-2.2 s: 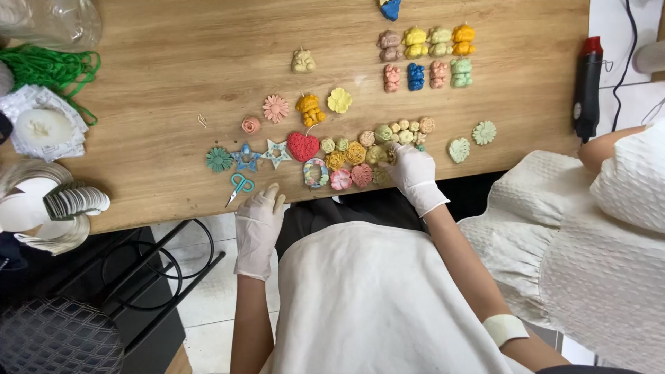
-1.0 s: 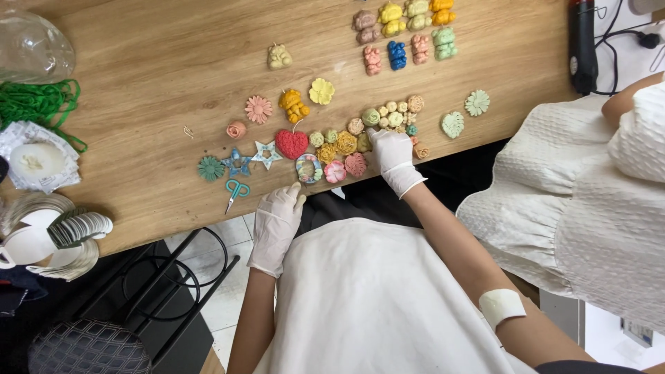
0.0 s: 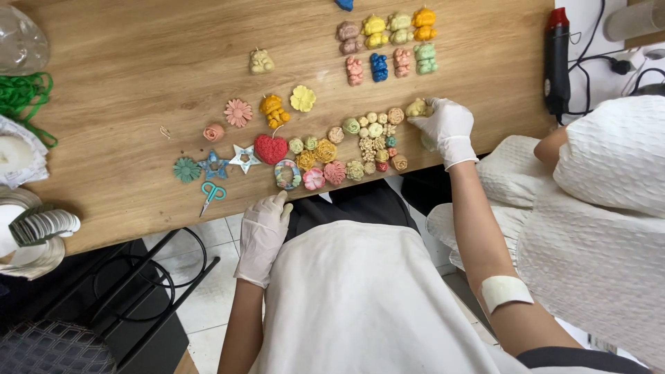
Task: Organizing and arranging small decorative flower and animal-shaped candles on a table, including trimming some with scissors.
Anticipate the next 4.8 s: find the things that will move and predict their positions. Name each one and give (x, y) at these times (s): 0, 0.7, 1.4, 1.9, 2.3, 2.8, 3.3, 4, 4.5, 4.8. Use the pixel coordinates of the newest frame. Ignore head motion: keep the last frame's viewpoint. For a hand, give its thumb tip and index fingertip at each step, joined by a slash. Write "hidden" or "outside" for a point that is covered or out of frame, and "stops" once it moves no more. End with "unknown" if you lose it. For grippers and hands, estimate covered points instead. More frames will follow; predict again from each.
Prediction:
multicolored ring candle: (288, 175) (288, 175) (288, 175) (288, 175) (288, 175) (288, 175) (288, 175) (252, 173) stops
bunch of small flower candles: (353, 148) (353, 148) (362, 146) (361, 147) (354, 149) (345, 146) (339, 146) (318, 143) stops
left hand: (291, 206)/(283, 193) (294, 206)/(285, 195) (381, 192)/(384, 130) (386, 174)/(381, 121) (375, 175)/(372, 121) (357, 173)/(354, 120) (323, 194)/(344, 181) (302, 186)/(322, 173) (345, 208)/(368, 201) (352, 195)/(369, 183)
right hand: (409, 120)/(426, 102) (398, 120)/(406, 99) (388, 138)/(400, 112) (380, 135)/(390, 109) (367, 137)/(377, 110) (350, 137)/(360, 110) (353, 133)/(362, 99) (322, 136)/(332, 104) (323, 132)/(330, 100) (332, 128)/(336, 100)

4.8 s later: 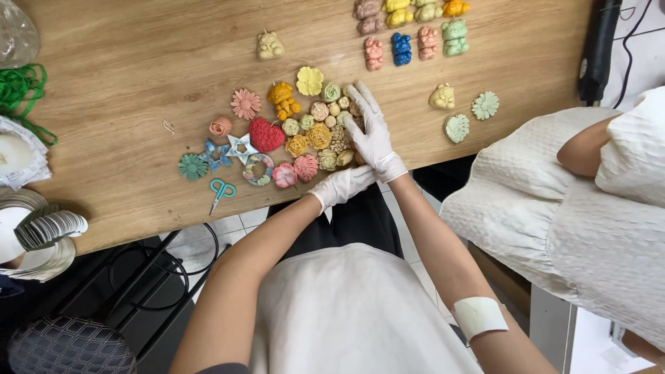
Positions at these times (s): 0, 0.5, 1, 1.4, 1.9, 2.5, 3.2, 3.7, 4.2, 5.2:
cream animal candle: (443, 97) (443, 97) (443, 97) (443, 97) (429, 94) (371, 93) (364, 88) (358, 86) (363, 83) (365, 85)
orange animal candle: (284, 100) (284, 100) (284, 100) (284, 100) (284, 100) (284, 100) (284, 100) (284, 100) (284, 100) (261, 90)
bunch of small flower candles: (322, 132) (311, 134) (310, 129) stops
left hand: (363, 186)/(380, 174) (347, 189)/(361, 169) (337, 196)/(348, 168) (342, 204)/(360, 176) (355, 203)/(363, 173) (336, 203)/(325, 170) (306, 194)/(284, 163) (278, 188)/(251, 159) (278, 178)/(251, 147) (232, 205)/(199, 188)
right hand: (344, 120)/(348, 88) (322, 123)/(333, 86) (329, 117)/(344, 81) (428, 113)/(460, 75) (421, 108)/(434, 80) (369, 107)/(372, 77) (362, 103)/(369, 74) (356, 111)/(370, 74) (349, 94)/(374, 70) (255, 112)/(280, 91)

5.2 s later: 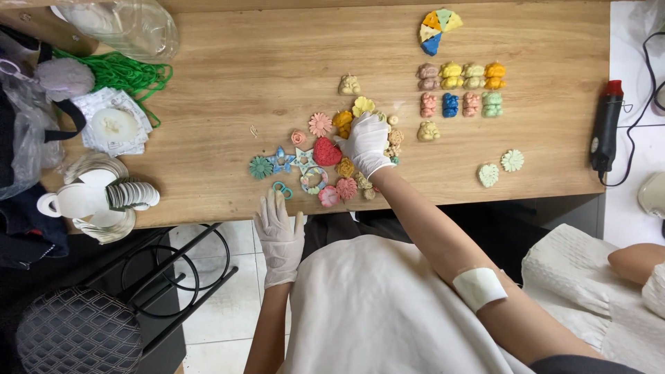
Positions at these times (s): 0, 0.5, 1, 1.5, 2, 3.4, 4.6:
cream animal candle: (428, 132) (428, 132) (428, 132) (428, 132) (428, 132) (428, 132) (477, 137)
orange animal candle: (343, 123) (355, 123) (495, 147) (493, 144) (490, 140) (498, 140) (498, 140)
left hand: (302, 213)/(279, 192) (300, 206)/(281, 181) (320, 211)/(307, 186) (341, 223)/(326, 197) (348, 224)/(333, 197) stops
right hand: (334, 140)/(361, 127) (350, 134)/(378, 135) (485, 154)/(509, 154) (485, 150)/(507, 150) (480, 149)/(505, 145) (482, 152)/(526, 144) (465, 142)/(494, 132)

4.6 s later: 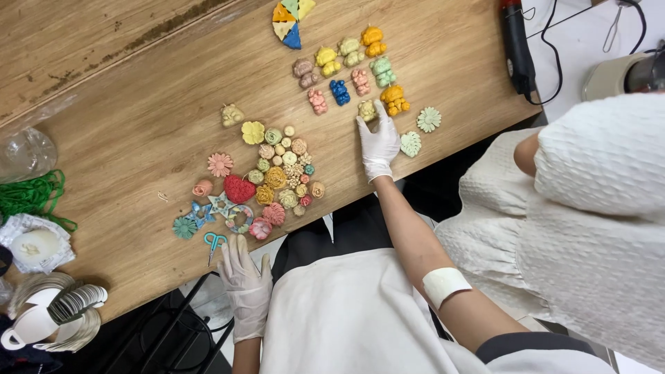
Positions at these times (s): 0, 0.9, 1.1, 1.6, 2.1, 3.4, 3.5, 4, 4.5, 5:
cream animal candle: (232, 115) (232, 115) (232, 115) (223, 112) (320, 142) (344, 118) (344, 118) (344, 121) stops
left hand: (267, 256)/(241, 236) (265, 256)/(237, 237) (259, 263)/(228, 249) (234, 308)/(202, 305) (219, 257)/(189, 244) (339, 162)/(321, 134) (346, 149)/(324, 122) (346, 140)/(330, 119) (347, 141)/(330, 118) (344, 146)/(328, 120)
right hand: (357, 121)/(377, 100) (351, 119)/(371, 98) (284, 128)/(289, 99) (219, 129)/(226, 92) (312, 153)/(333, 127) (369, 134)/(377, 101) (368, 135)/(371, 100) stops

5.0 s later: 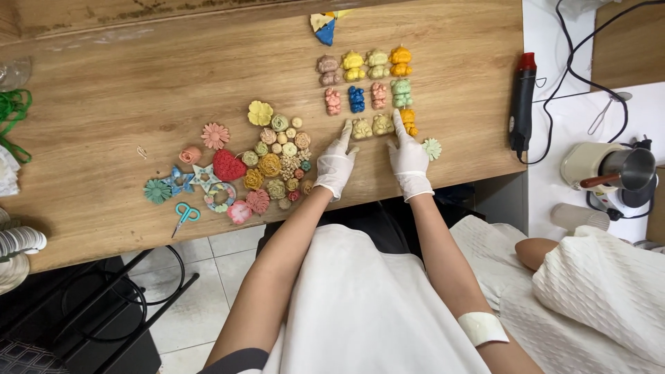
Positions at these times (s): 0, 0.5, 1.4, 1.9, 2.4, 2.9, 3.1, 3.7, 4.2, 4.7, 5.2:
multicolored ring candle: (219, 196) (219, 196) (219, 196) (219, 196) (219, 196) (219, 196) (219, 196) (230, 191) (231, 191) (224, 202) (326, 174)
left hand: (357, 149)/(349, 119) (359, 149)/(349, 121) (360, 148)/(350, 120) (346, 188)/(330, 157) (284, 357)/(255, 349) unknown
right hand: (388, 144)/(396, 109) (388, 147)/(384, 118) (409, 147)/(430, 120) (401, 144)/(415, 123) (343, 145)/(346, 125) (305, 160)/(305, 147) (279, 178)/(284, 166) (220, 206)/(250, 186) (221, 202)/(245, 185) (212, 211)/(238, 200) (305, 190)/(329, 158)

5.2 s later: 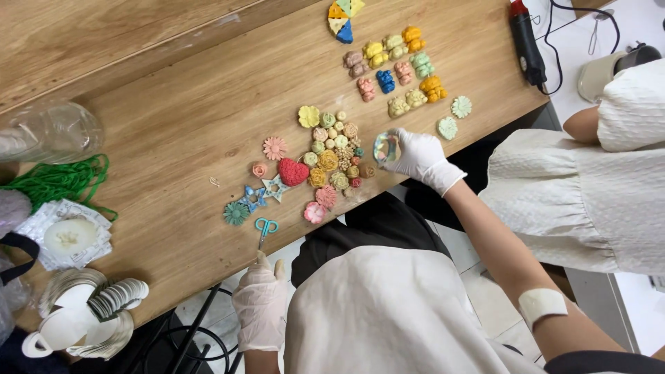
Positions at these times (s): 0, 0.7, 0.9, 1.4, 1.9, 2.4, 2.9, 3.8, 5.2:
multicolored ring candle: (387, 149) (375, 126) stops
pale green heart candle: (447, 128) (447, 128) (447, 128) (447, 128) (447, 128) (447, 128) (447, 128) (446, 144) (442, 124)
left hand: (280, 262)/(258, 256) (345, 263)/(319, 256) (350, 258)/(325, 250) (356, 253)/(330, 243) (364, 246)/(339, 235) (364, 247)/(339, 236) (363, 248)/(337, 235) (363, 228)/(339, 212) (360, 234)/(333, 220)
right hand: (375, 165)/(388, 132) (384, 134)/(382, 112) (384, 136)/(381, 109) (400, 143)/(406, 114) (387, 144)/(384, 140) (388, 142)/(385, 138) (390, 141)/(388, 139) (435, 146)/(457, 137) (468, 132)/(459, 105)

